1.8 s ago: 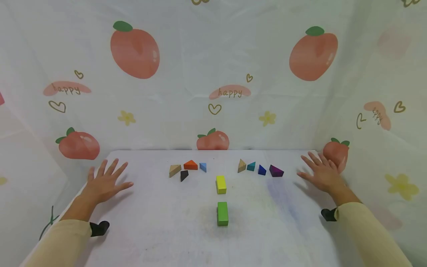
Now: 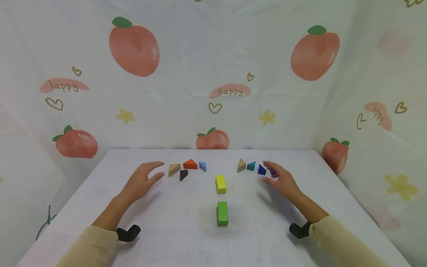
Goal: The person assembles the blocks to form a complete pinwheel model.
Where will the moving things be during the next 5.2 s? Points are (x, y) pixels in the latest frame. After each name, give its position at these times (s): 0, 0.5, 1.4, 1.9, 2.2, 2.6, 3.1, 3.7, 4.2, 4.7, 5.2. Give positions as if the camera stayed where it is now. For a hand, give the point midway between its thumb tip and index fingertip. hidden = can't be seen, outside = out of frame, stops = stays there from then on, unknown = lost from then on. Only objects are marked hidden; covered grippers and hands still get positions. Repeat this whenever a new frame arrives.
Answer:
green rectangular block: (223, 214) (223, 214) (223, 214) (223, 214) (223, 214) (223, 214) (222, 214) (223, 212) (227, 204) stops
left hand: (160, 169) (173, 170) (199, 177) (211, 182) (214, 183) (216, 184) (218, 184) (218, 185) (217, 183) (217, 186) (217, 188)
right hand: (261, 171) (248, 181) (231, 200) (226, 208) (225, 212) (223, 213) (222, 213) (222, 213) (226, 205) stops

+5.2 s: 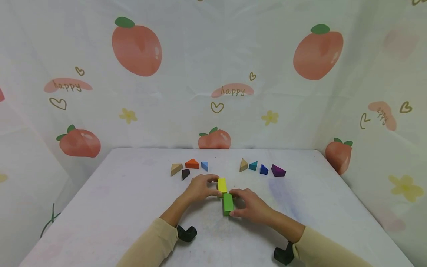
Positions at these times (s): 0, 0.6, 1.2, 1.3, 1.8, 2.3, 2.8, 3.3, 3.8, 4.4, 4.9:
left hand: (219, 187) (218, 187) (219, 186) (219, 186) (221, 189) (225, 197) stops
right hand: (227, 205) (226, 204) (224, 203) (224, 203) (224, 203) (224, 203) (224, 203) (224, 204) (228, 200) (236, 187) (245, 174)

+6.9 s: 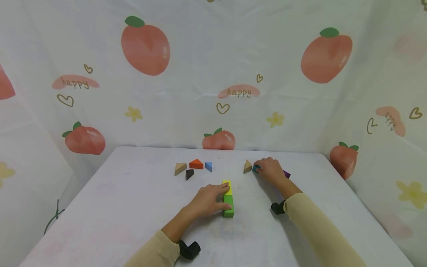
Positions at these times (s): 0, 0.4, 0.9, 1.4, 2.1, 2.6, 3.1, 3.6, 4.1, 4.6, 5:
small teal triangular block: (257, 168) (258, 166) (253, 163) (245, 163) (238, 169) (233, 172) (230, 175) (228, 177) stops
right hand: (254, 169) (255, 167) (250, 165) (242, 166) (233, 171) (228, 174) (224, 175) stops

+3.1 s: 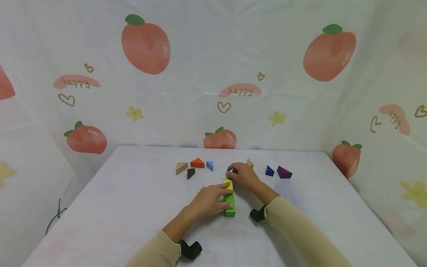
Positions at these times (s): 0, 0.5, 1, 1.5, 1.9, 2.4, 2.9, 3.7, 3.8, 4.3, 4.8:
right hand: (225, 174) (225, 175) (224, 176) (223, 176) (223, 177) (224, 177) (225, 178) (235, 179) (237, 179) (244, 175) (248, 167)

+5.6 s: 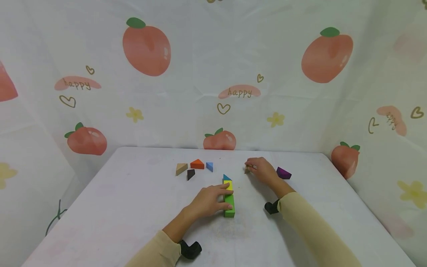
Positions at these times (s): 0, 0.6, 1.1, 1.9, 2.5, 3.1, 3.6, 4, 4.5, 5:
natural wood triangular block: (248, 168) (248, 169) (247, 169) (247, 170) (245, 171) (246, 171) (243, 171) (241, 172) (235, 174) (232, 175)
right hand: (245, 167) (245, 168) (244, 168) (245, 169) (244, 171) (245, 171) (243, 171) (239, 172) (233, 175) (230, 176)

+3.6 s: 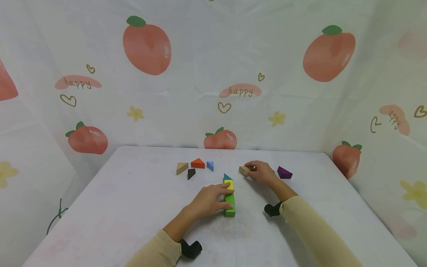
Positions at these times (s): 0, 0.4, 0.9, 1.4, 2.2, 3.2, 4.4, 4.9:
natural wood triangular block: (244, 171) (241, 171) (236, 173) (233, 174) stops
right hand: (243, 171) (240, 172) (234, 174) (231, 175) (231, 175) (229, 176) (232, 174) (241, 172)

